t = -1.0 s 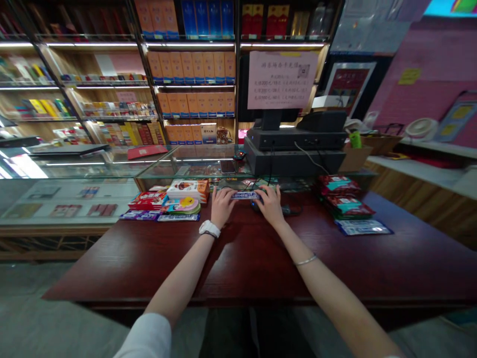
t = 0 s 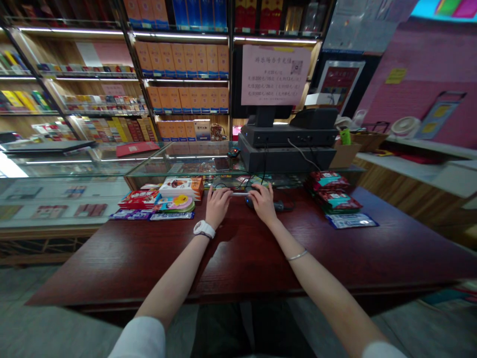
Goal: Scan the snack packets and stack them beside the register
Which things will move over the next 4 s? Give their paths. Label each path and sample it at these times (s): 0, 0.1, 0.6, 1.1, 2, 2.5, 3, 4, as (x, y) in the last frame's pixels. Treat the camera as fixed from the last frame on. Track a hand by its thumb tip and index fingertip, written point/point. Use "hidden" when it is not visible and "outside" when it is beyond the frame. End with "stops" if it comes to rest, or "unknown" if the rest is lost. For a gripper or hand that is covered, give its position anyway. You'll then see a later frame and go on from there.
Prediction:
slim blue and white snack packet: (239, 194) (240, 196) (240, 197) (242, 197) (239, 195) (238, 194) (238, 194) (231, 189)
black handheld barcode scanner: (276, 206) (276, 206) (276, 206) (276, 206) (276, 206) (276, 206) (258, 200) (260, 195)
right hand: (250, 195)/(248, 195) (251, 194)/(248, 195) (246, 198)/(245, 190) (248, 198)/(245, 194) (245, 201)/(242, 188) (258, 208)/(264, 188) (261, 208)/(257, 194) (264, 205)/(261, 188)

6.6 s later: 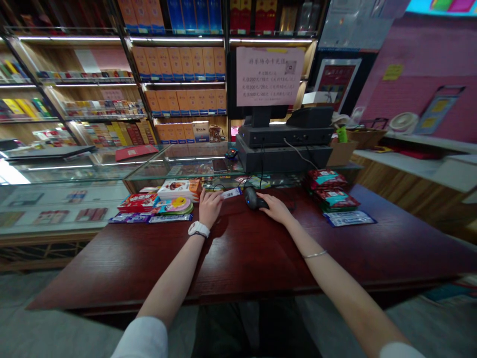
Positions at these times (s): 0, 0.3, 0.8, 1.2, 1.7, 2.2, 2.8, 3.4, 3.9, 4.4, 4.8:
slim blue and white snack packet: (231, 193) (231, 193) (233, 194) (245, 201) (245, 201) (246, 201) (247, 200) (299, 206) (344, 214) (353, 213) (351, 215)
left hand: (222, 199)/(225, 200) (223, 200)/(225, 201) (225, 200)/(227, 201) (237, 205)/(239, 206) (236, 204)/(241, 203) (236, 205)/(242, 199) (238, 205)/(242, 200) (286, 211)/(290, 208) (326, 221)/(331, 218) (337, 218)/(342, 216) (338, 219)/(339, 216)
right hand: (261, 209)/(256, 194) (259, 208)/(255, 193) (254, 204)/(253, 188) (253, 204)/(247, 196) (253, 202)/(249, 202) (253, 200)/(250, 199) (257, 203)/(251, 198) (312, 209)/(303, 203) (359, 218)/(348, 211) (365, 217)/(353, 210) (365, 218)/(353, 212)

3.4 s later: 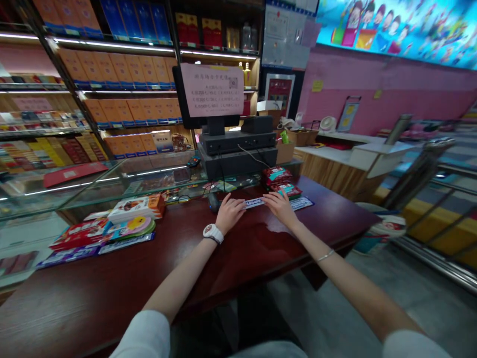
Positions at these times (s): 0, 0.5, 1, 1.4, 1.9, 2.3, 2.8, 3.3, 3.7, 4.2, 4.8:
slim blue and white snack packet: (253, 203) (287, 203) (294, 202) stops
left hand: (245, 210)/(248, 206) (278, 212)/(281, 208) (287, 207)/(290, 204) (288, 208)/(289, 205) (291, 206)/(290, 205) (290, 209)/(291, 207) (297, 214)/(300, 213) (296, 212)/(300, 207) (288, 208)/(289, 195) (257, 207)/(256, 194) (196, 225)/(195, 212)
right hand: (266, 203)/(259, 199) (300, 204)/(293, 199) (306, 202)/(298, 198) (306, 203)/(298, 199) (301, 207)/(297, 201) (300, 206)/(298, 201) (306, 207)/(301, 203) (305, 207)/(300, 201) (297, 208)/(296, 199) (265, 207)/(261, 194) (212, 220)/(206, 205)

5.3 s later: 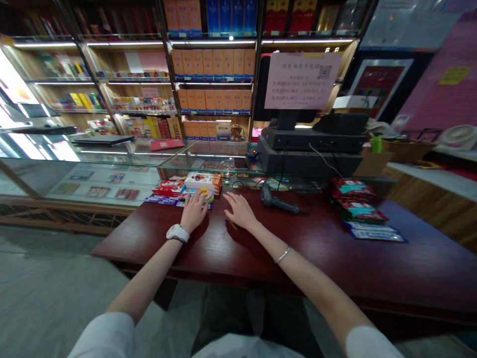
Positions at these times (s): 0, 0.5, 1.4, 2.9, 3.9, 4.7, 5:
slim blue and white snack packet: (204, 207) (204, 207) (200, 207) (231, 192) (255, 196) stops
left hand: (206, 203)/(209, 196) (190, 208)/(193, 206) (189, 212)/(192, 209) (223, 196)/(223, 194) (248, 198)/(252, 194) stops

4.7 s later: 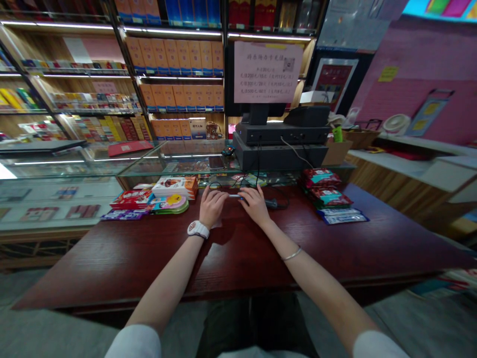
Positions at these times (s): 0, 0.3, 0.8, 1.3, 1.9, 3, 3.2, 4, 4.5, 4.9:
slim blue and white snack packet: (234, 196) (235, 197) (235, 200) (236, 199) (237, 200) (233, 192) (232, 192) (230, 190) (224, 187) (223, 188)
black handheld barcode scanner: (270, 204) (270, 204) (270, 204) (270, 204) (270, 204) (270, 204) (270, 204) (251, 204) (254, 196) (248, 198)
left hand: (223, 200)/(230, 196) (227, 201)/(232, 197) (227, 202)/(232, 198) (226, 201)/(231, 193) (231, 205)/(237, 201) (221, 199)/(226, 196) (221, 199)/(226, 196) (219, 199)/(223, 196) (212, 197)/(217, 195) (213, 198)/(217, 195)
right hand: (241, 198)/(237, 196) (242, 197)/(239, 199) (240, 198)/(238, 200) (240, 200)/(237, 196) (239, 201)/(235, 197) (250, 206)/(253, 189) (252, 205)/(251, 188) (255, 210)/(250, 198) (257, 204)/(253, 190) (253, 207)/(248, 194)

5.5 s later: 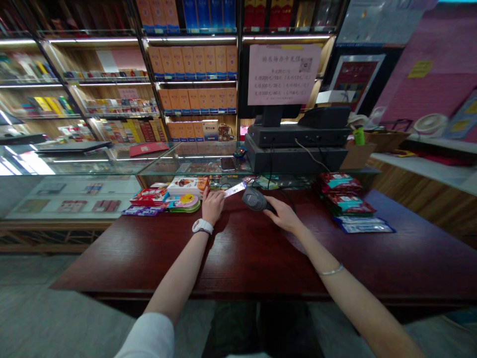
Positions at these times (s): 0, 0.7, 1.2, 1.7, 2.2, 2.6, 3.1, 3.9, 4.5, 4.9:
slim blue and white snack packet: (235, 189) (235, 189) (240, 191) (249, 194) (251, 201) (254, 204) (254, 203) (254, 203) (299, 207) (350, 219)
black handheld barcode scanner: (260, 202) (262, 201) (262, 205) (286, 209) stops
left hand: (224, 199)/(228, 196) (224, 199)/(228, 196) (228, 199)/(233, 197) (236, 202)/(241, 198) (243, 206)/(249, 203) (247, 209)/(254, 206) (246, 206)/(250, 204) (243, 208)/(249, 202) (287, 213)/(292, 210) (339, 228)/(342, 225)
right hand: (265, 210)/(259, 197) (265, 210)/(261, 191) (264, 211)/(260, 195) (262, 211)/(260, 193) (259, 208)/(254, 196) (259, 207)/(254, 201) (259, 207)/(256, 200) (264, 204)/(261, 199) (310, 210)/(305, 200) (365, 225)/(361, 214)

